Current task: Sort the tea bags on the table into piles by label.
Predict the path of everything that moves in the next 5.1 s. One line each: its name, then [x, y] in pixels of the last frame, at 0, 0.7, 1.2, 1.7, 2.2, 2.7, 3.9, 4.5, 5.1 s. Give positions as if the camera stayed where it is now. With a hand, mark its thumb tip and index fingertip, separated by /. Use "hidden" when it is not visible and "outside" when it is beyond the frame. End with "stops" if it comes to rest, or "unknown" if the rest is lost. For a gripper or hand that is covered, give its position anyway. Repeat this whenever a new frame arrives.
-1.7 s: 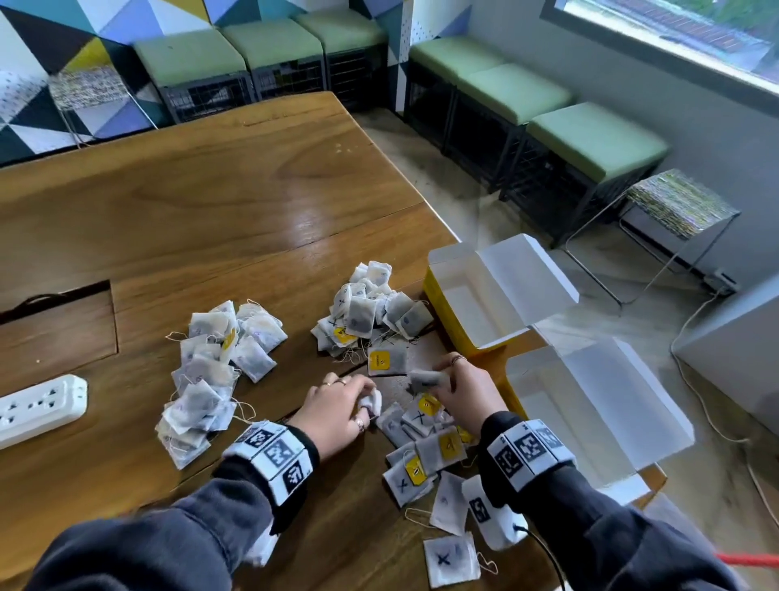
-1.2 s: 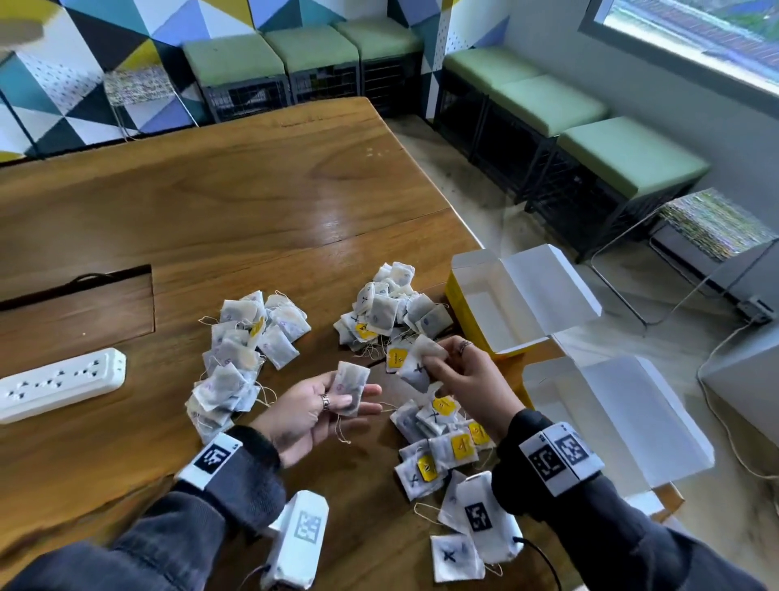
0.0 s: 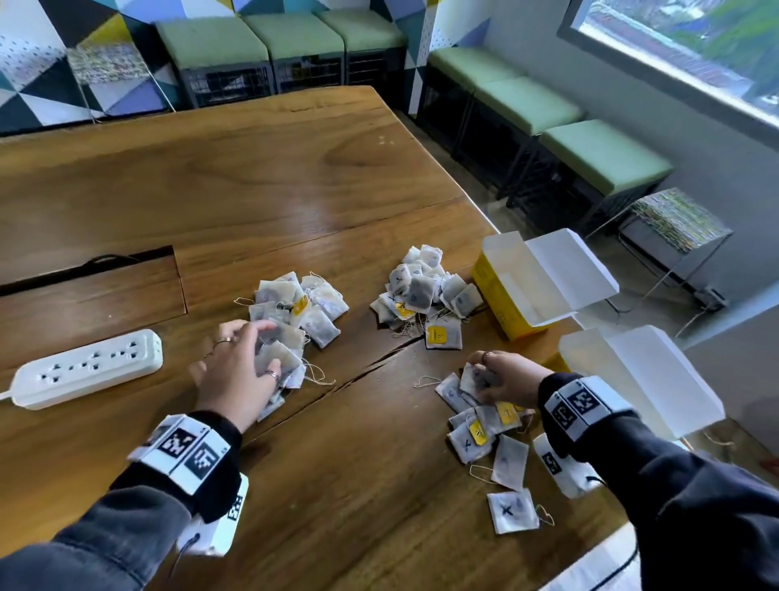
white tea bag with X mark: [477, 378] [503, 361] [479, 381] [470, 317] [481, 323] [481, 323] [481, 323] hidden hidden
white tea bag with string: [470, 440] [469, 439] [475, 425] [468, 440] [464, 432] [368, 356] [331, 355] hidden hidden
white tea bag: hidden [475, 390] [475, 390] [475, 390] [486, 393] [445, 317] [442, 326] hidden hidden
tea bag with yellow tag: [499, 417] [499, 417] [499, 417] [499, 417] [499, 417] [499, 417] [429, 381] [386, 354] [299, 350]
white tea bag with X mark: hidden hidden hidden hidden hidden [516, 400] [478, 365] [448, 339] [474, 318]
left hand: [274, 361]/[274, 329] [468, 445]/[451, 438] [458, 373]/[460, 371] [473, 429]/[463, 410] [465, 420]/[457, 406] [360, 343]/[350, 342] [403, 391]/[426, 380] [381, 376]/[379, 364] [286, 365]/[294, 338]
right hand: [475, 391]/[468, 359] [485, 377]/[496, 359] [464, 399]/[467, 385] [467, 315]/[469, 302] [486, 383]/[472, 371] [465, 300]/[459, 306] [477, 369]/[475, 365] [455, 342]/[440, 345] [468, 330]/[458, 329]

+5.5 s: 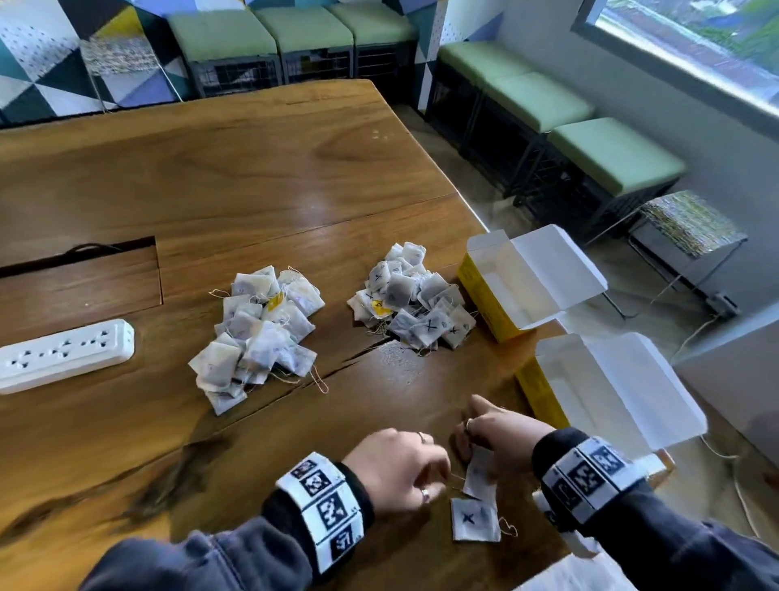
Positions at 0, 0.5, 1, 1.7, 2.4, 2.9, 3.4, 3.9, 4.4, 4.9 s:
white tea bag with looped string: [481, 473] [459, 408] [312, 363] [306, 361] [300, 359] [300, 359] [300, 359] hidden hidden hidden
white tea bag with bold X mark: [475, 520] [472, 494] [272, 337] [388, 292] hidden hidden hidden hidden hidden hidden
white tea bag with faint mark: hidden hidden hidden [405, 352] [418, 371] [410, 385] [370, 352] [350, 353] [336, 347] [287, 310]
tea bag with yellow tag: hidden hidden hidden hidden [433, 360] [414, 366] [424, 323] [422, 325] [411, 352] [411, 352]
white tea bag with X mark: hidden hidden hidden hidden [451, 364] [446, 387] [446, 387] [446, 387] [446, 384] [440, 345]
left hand: [448, 481]/[450, 464] [461, 494]/[457, 482] [293, 329]/[286, 323] [378, 295]/[377, 288] [414, 350]/[413, 347] [408, 390]/[411, 348] [364, 353]/[380, 343] [343, 356]/[361, 342] [327, 352]/[347, 340] [280, 314]/[279, 300]
right hand: [479, 467]/[467, 439] [454, 397]/[470, 396] [326, 355]/[326, 358] [407, 347]/[412, 333] [428, 368]/[427, 344] [427, 356]/[431, 363] [452, 327]/[437, 328] [424, 332]/[430, 330] [431, 397]/[443, 363] [428, 337]/[434, 325]

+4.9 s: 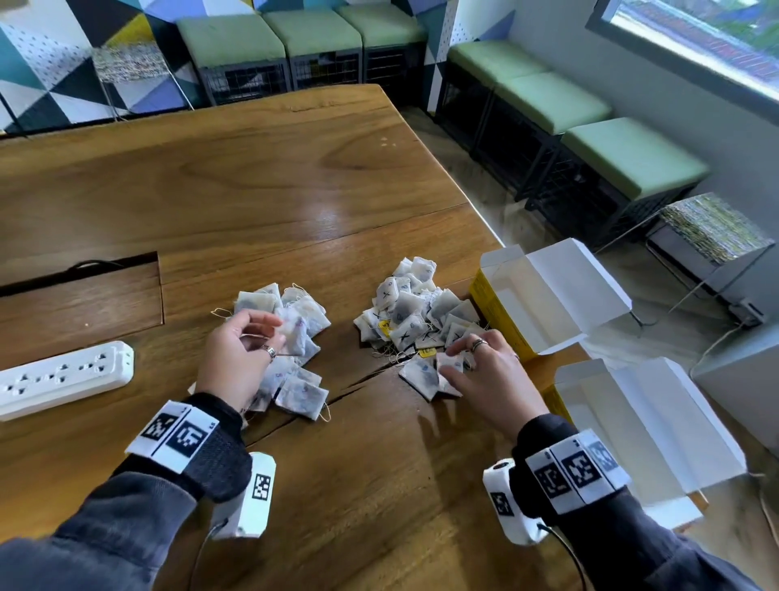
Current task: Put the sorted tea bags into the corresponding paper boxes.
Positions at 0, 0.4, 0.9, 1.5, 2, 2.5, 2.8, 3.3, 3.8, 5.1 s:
yellow Lipton box labeled Black Tea: [533, 303] [533, 303] [515, 272] [365, 386] [363, 413] [348, 419] [318, 465] [348, 444] stops
white tea bag with faint mark: [290, 334] [287, 350] hidden hidden hidden hidden hidden hidden hidden hidden
bunch of X-marked tea bags: hidden hidden hidden hidden [463, 347] [463, 347] [463, 347] [466, 342] [445, 371] [342, 462]
left hand: [283, 338]/[282, 325] [276, 359]/[251, 326] [308, 351]/[293, 322] [322, 401]/[326, 335] [314, 378]/[319, 343] [279, 391]/[306, 341] [265, 496]/[286, 396] [296, 419]/[293, 398] [308, 417]/[303, 404] [299, 416]/[302, 407]
right hand: [439, 364]/[446, 350] [489, 336]/[520, 302] [513, 321]/[497, 330] [416, 416]/[418, 379] [441, 393]/[426, 402] [426, 399]/[416, 411] [394, 421]/[385, 424] [444, 353]/[497, 328] [432, 374]/[454, 362] [394, 406]/[405, 429]

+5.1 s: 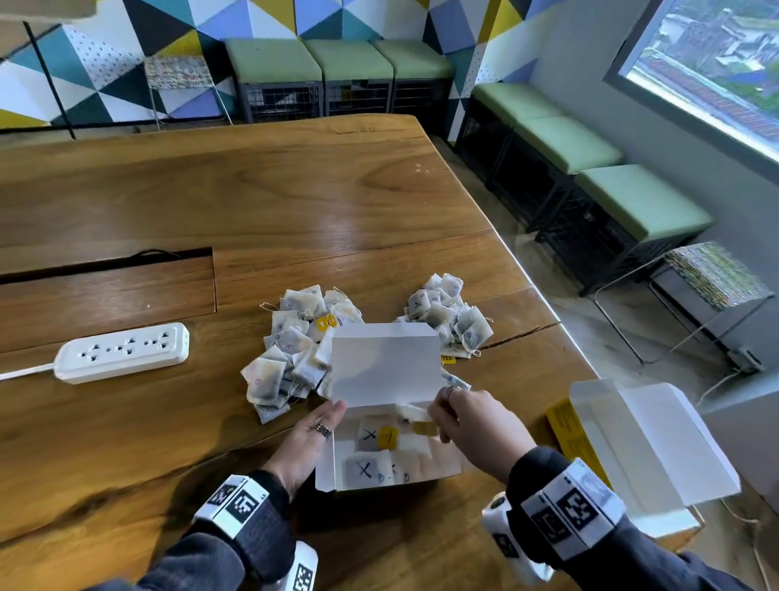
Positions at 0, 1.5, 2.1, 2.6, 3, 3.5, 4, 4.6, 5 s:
yellow Lipton box labeled Black Tea: [387, 426] [386, 429] [387, 429] [387, 430] [387, 429] [369, 429] stops
bunch of X-marked tea bags: [392, 439] [349, 455] stops
small bunch of white tea bags: hidden [390, 432] [390, 457] [396, 446] [376, 453] stops
white tea bag: hidden [483, 372] [483, 372] [483, 372] [479, 371] [462, 373] hidden hidden hidden
bunch of X-marked tea bags: hidden hidden hidden hidden [450, 385] [450, 385] [442, 390] [437, 337] [427, 350]
left hand: [344, 402]/[340, 397] [348, 391]/[348, 395] [345, 400]/[343, 393] [353, 398]/[351, 398] [340, 410]/[347, 403] [323, 411]/[331, 407] [331, 396]/[331, 399] [327, 408]/[338, 398] [322, 407]/[336, 400]
right hand: [430, 401]/[437, 422] [385, 449]/[389, 431] [422, 427]/[427, 398] [411, 411]/[419, 413] [472, 357]/[479, 347] [461, 374]/[467, 358] [432, 408]/[443, 392] [426, 337]/[439, 329] [425, 352]/[443, 347]

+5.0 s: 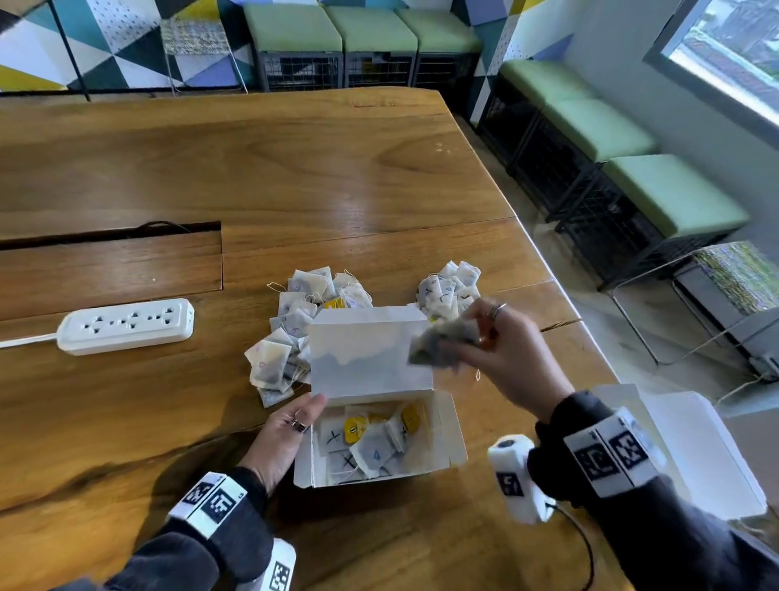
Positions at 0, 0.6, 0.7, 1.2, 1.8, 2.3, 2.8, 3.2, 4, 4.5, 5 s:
bunch of X-marked tea bags: [441, 344] [393, 423] [365, 428] [357, 441] [357, 441] [357, 441] [357, 441] [357, 441] [357, 441] [357, 441] hidden
bunch of X-marked tea bags: hidden [459, 347] [459, 347] [459, 347] [477, 352] [480, 333] [465, 326] [485, 334] [399, 449] [391, 456] [395, 456]
left hand: [326, 398]/[341, 388] [330, 389]/[338, 394] [332, 394]/[340, 402] [324, 399]/[340, 407] [327, 408]/[343, 396] stops
right hand: [438, 346]/[458, 341] [400, 417]/[397, 410] [371, 399]/[365, 398] [456, 332]/[479, 315] [465, 351]/[485, 337] [465, 330]/[481, 324] [451, 319]/[459, 290] [476, 318]/[488, 309] [399, 413]/[411, 415] [390, 489]/[408, 456] [367, 451]/[373, 449]

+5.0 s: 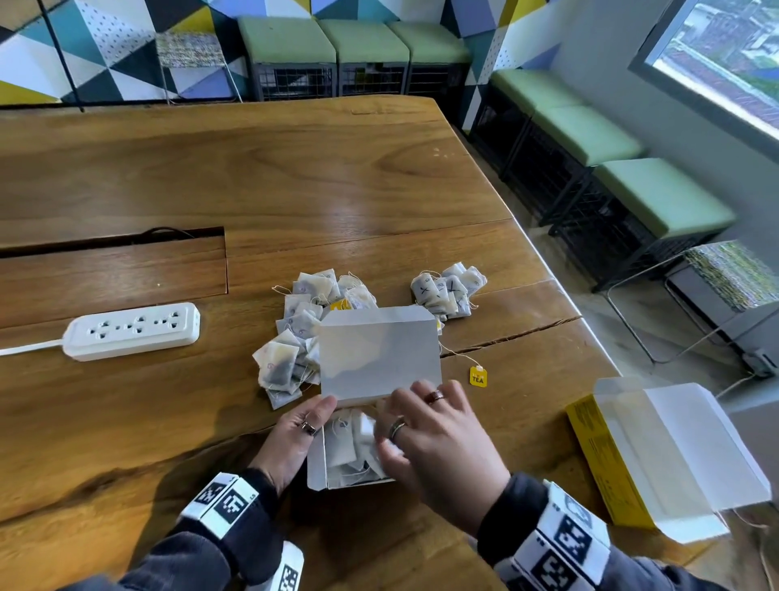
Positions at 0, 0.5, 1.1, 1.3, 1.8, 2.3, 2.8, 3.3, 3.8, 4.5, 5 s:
bunch of X-marked tea bags: [435, 292] [435, 292] [431, 289] [424, 292] [455, 292] [392, 411] [396, 442] stops
right hand: [382, 446]/[387, 445] [429, 353]/[425, 357] [423, 287]/[451, 269] [414, 297]/[443, 281] [451, 289]/[463, 278] [400, 403]/[399, 388] [426, 427]/[438, 430] [416, 401]/[437, 407] [412, 379]/[417, 382] [455, 354]/[447, 350] [431, 366]/[437, 341]

